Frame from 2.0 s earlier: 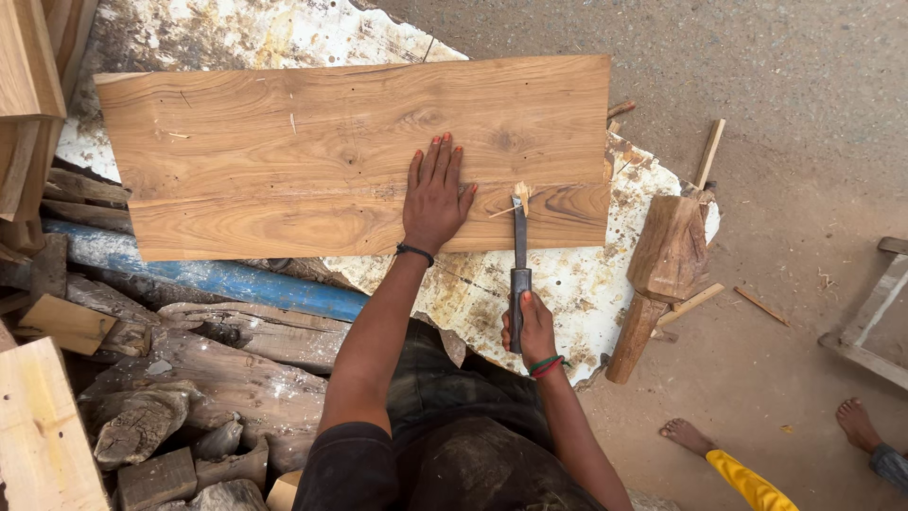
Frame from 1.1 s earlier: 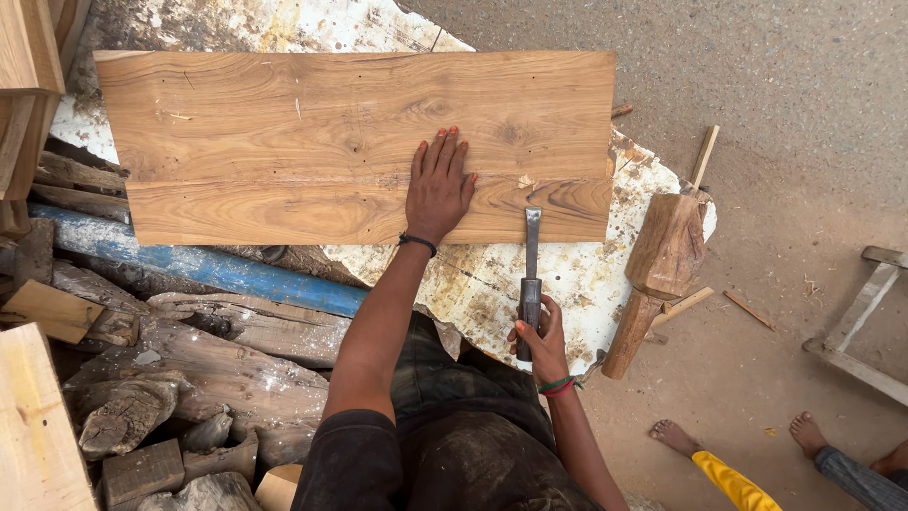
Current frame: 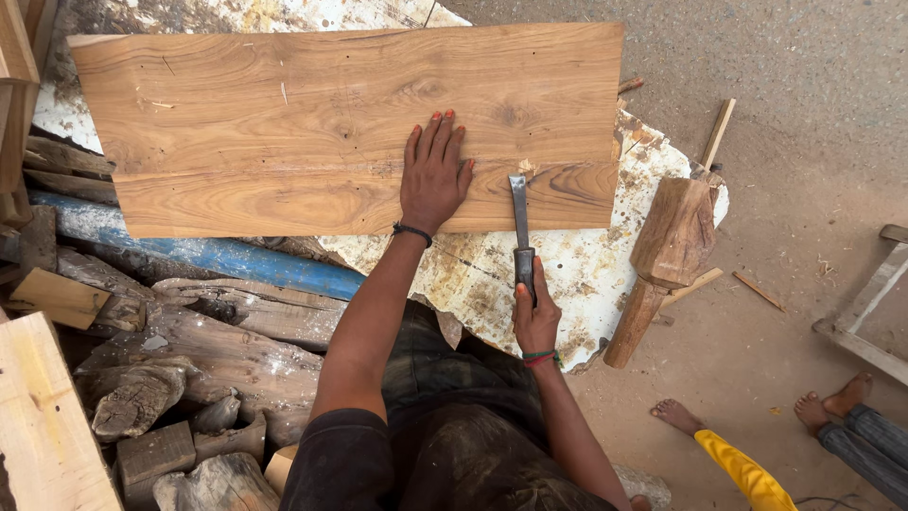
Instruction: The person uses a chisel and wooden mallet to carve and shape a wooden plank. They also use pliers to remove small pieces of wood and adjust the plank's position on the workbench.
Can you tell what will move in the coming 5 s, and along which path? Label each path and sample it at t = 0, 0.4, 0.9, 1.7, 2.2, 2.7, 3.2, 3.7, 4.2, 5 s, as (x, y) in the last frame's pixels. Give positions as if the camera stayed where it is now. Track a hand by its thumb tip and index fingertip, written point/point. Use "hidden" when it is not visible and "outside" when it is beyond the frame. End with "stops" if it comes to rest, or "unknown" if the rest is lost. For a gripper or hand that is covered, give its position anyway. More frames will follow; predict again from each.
dark-handled chisel: (524, 250) (531, 259) (535, 259) (544, 265) (532, 239) (561, 257) (564, 251) (589, 246) (610, 239) (650, 207)
thin wood sliver: hidden hidden hidden (508, 139) (508, 139) (508, 139) (495, 151) (279, 143) (279, 143) (237, 312)
left hand: (470, 161)/(459, 130) (470, 158)/(459, 128) (469, 159)/(459, 128) (468, 158)/(457, 129) (468, 152)/(458, 124) (512, 170)/(493, 120) (493, 147)/(498, 139) (281, 219)/(236, 214) (314, 157)/(267, 130) (286, 339)/(269, 342)
right hand: (522, 292)/(539, 265) (529, 298)/(548, 271) (534, 293)/(553, 267) (539, 298)/(557, 273) (540, 267)/(545, 245) (559, 288)/(578, 262) (563, 283)/(582, 257) (577, 273)/(578, 271) (580, 281)/(595, 275) (609, 243)/(626, 233)

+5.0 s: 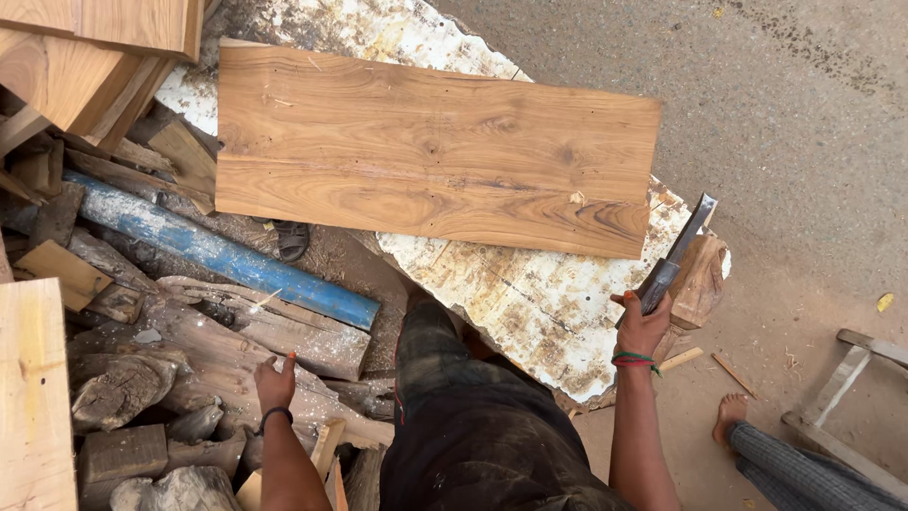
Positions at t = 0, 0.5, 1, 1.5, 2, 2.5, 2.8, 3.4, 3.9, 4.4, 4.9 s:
wide wooden plank: (433, 150) (458, 169) (447, 191) (410, 223) (360, 216) (367, 221) (364, 219) (363, 229) (409, 194) (438, 170) (425, 182)
dark-handled chisel: (667, 264) (672, 211) (682, 222) (712, 229) (769, 209) (757, 204) (768, 207) (715, 221) (794, 332) (698, 378) (626, 301)
wooden batten with nails: hidden hidden hidden hidden hidden hidden hidden hidden (321, 181) (358, 150) (333, 153)
left hand: (296, 343)/(272, 345) (293, 203)/(283, 208) (290, 216)/(290, 222) (245, 215)/(230, 234) (217, 172)/(148, 186) (390, 254)/(385, 222) (371, 236)/(380, 223) (358, 247)/(357, 240) (418, 187)/(414, 153) (464, 119)/(438, 110) (484, 185)/(509, 106)
right hand: (630, 290)/(643, 284) (645, 236)/(669, 230) (656, 237)/(673, 248) (682, 253)/(690, 257) (712, 242)/(731, 235) (699, 247)/(741, 231) (707, 249)/(748, 233) (674, 266)/(696, 259) (810, 317)/(826, 325) (657, 381)/(666, 384) (587, 333)/(601, 327)

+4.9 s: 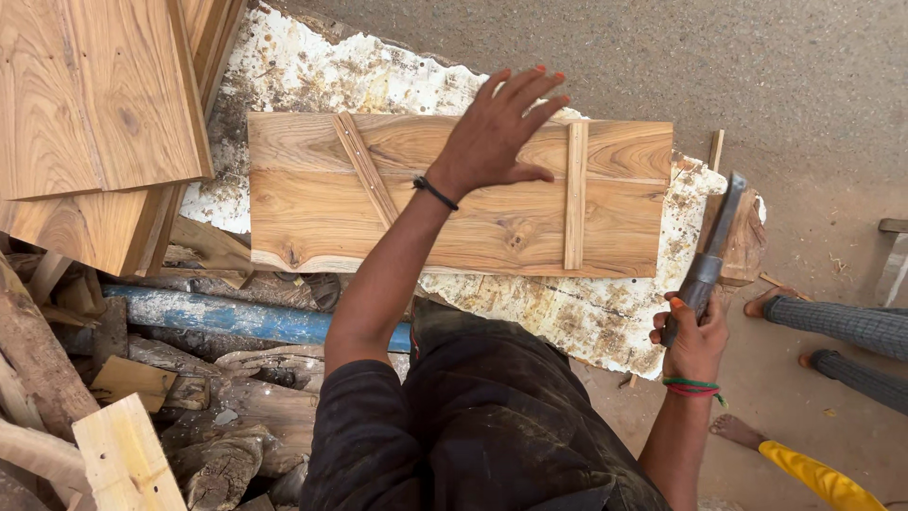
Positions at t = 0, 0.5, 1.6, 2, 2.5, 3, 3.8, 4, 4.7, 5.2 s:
dark-handled chisel: (708, 260) (598, 327) (505, 198) (503, 202) (497, 196) (499, 212) (494, 209) (501, 211) (492, 207) (483, 215)
wooden mallet: (732, 255) (732, 255) (759, 267) (832, 281) (837, 219) (647, 189) (597, 213) (644, 208) (768, 228) (689, 185)
left hand: (547, 185)/(564, 99) (615, 377)/(645, 336) (533, 205)/(525, 177) (529, 207)/(523, 187) (521, 195)/(513, 172) (524, 216)/(516, 197) (522, 207)/(513, 191) (526, 212)/(519, 195) (515, 206)/(506, 191) (503, 209)/(493, 197)
right hand: (677, 300)/(687, 290) (667, 363)/(615, 335) (712, 288)/(738, 291) (777, 290)/(775, 292) (849, 225)/(863, 217) (616, 259)/(628, 246) (602, 275)/(618, 248) (620, 284)/(632, 265) (750, 208)/(777, 193) (648, 262)/(664, 244)

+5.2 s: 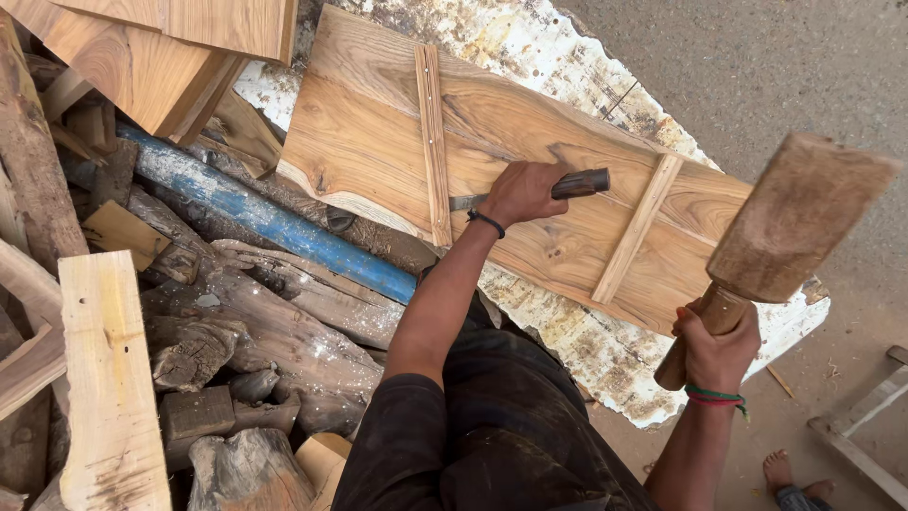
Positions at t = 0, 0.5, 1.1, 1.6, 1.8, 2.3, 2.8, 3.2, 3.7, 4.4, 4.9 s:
wide wooden plank: (511, 165) (511, 165) (511, 165) (511, 165) (511, 165) (511, 165) (511, 165) (488, 126) (499, 124) (475, 138) (491, 134)
dark-handled chisel: (531, 192) (532, 190) (523, 195) (522, 196) (514, 209) (503, 196) (491, 185) stops
wooden mallet: (773, 253) (850, 321) (803, 285) (829, 329) (607, 259) (868, 314) (681, 236) (855, 377) (706, 248) (820, 288) (657, 231)
left hand: (563, 197)/(557, 180) (565, 200)/(560, 181) (554, 208)/(549, 189) (553, 212)/(552, 192) (547, 223)/(550, 200) (510, 241)/(497, 214) (219, 200)/(216, 200) (245, 117)/(261, 141) (268, 130)/(278, 148) (260, 130)/(275, 158) (272, 128)/(287, 149)
right hand: (688, 310)/(714, 299) (849, 306)/(880, 305) (721, 315)/(747, 306) (744, 323)/(763, 318) (591, 313)/(606, 296) (793, 319)/(810, 314) (635, 304)/(646, 286) (852, 351)/(866, 347) (648, 312)/(667, 293) (730, 332)/(733, 318) (617, 300)/(624, 282)

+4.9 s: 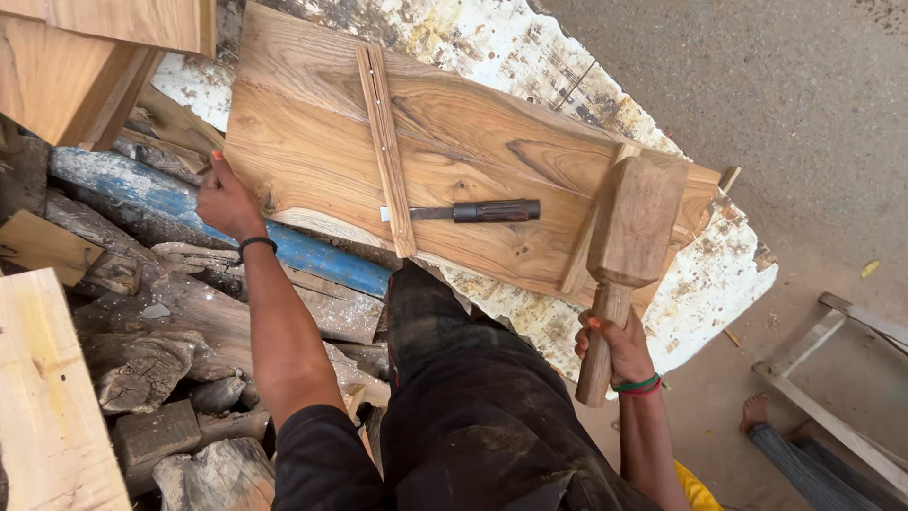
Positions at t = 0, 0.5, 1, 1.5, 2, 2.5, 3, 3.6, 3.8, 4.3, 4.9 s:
wide wooden plank: (465, 163) (496, 173) stops
dark-handled chisel: (461, 212) (461, 212) (470, 219) (480, 213) (486, 206) (455, 196) (502, 171) (466, 128) (494, 100) (532, 194) (735, 316)
wooden mallet: (627, 255) (654, 259) (675, 262) stops
left hand: (216, 151)/(234, 171) (282, 149)/(235, 141) (536, 236)/(530, 207) (543, 227)/(536, 206) (545, 212)/(538, 187) (516, 212)/(512, 193) (542, 179)/(538, 156) (511, 129)/(502, 118) (545, 90)/(526, 76) (553, 157)/(524, 132) (405, 212)/(370, 208)
right hand: (592, 326)/(597, 306) (611, 298)/(645, 301) (581, 237)/(596, 222) (554, 234)/(567, 213) (551, 224)/(559, 214) (541, 221)/(544, 220) (538, 221)/(543, 222) (535, 217)/(541, 218) (543, 215)/(557, 208) (519, 223)/(537, 205) (716, 291)/(716, 301)

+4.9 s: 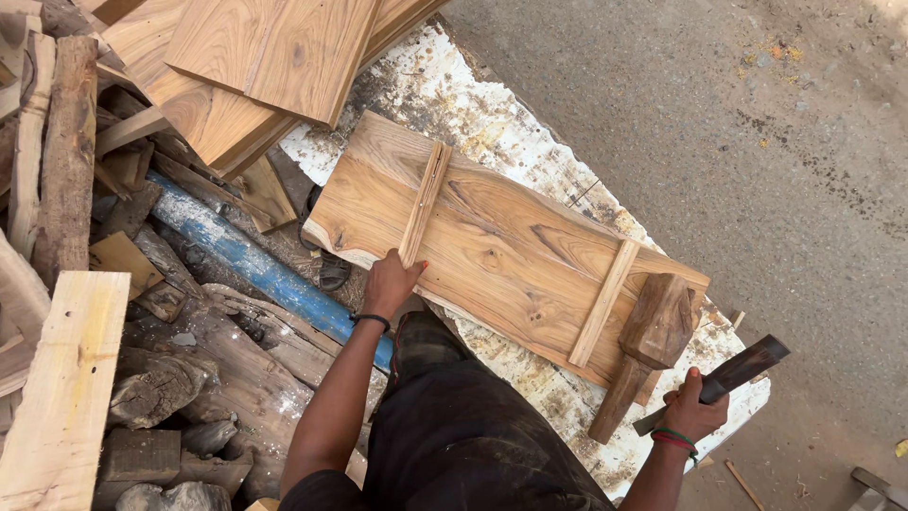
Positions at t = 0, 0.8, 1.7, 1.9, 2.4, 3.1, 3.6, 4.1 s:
dark-handled chisel: (709, 387) (654, 315) (561, 264) (548, 251) (489, 134) (443, 139) stops
wooden batten with nails: (423, 207) (428, 186) (308, 81) (271, 100) (394, 201) (445, 235) (484, 315) (570, 316)
left hand: (424, 263)/(396, 258) (443, 261)/(415, 258) (300, 177)/(283, 205) (286, 206)/(275, 220) (361, 271)/(340, 275) (369, 261)/(358, 250) (415, 271)/(427, 255) (502, 274)/(499, 246)
right hand: (694, 367)/(696, 378) (630, 304)/(640, 310) (540, 255)/(553, 267) (532, 248)/(548, 254) (490, 148)/(497, 127) (507, 173)/(502, 182) (534, 363)/(531, 352) (574, 399)/(569, 395)

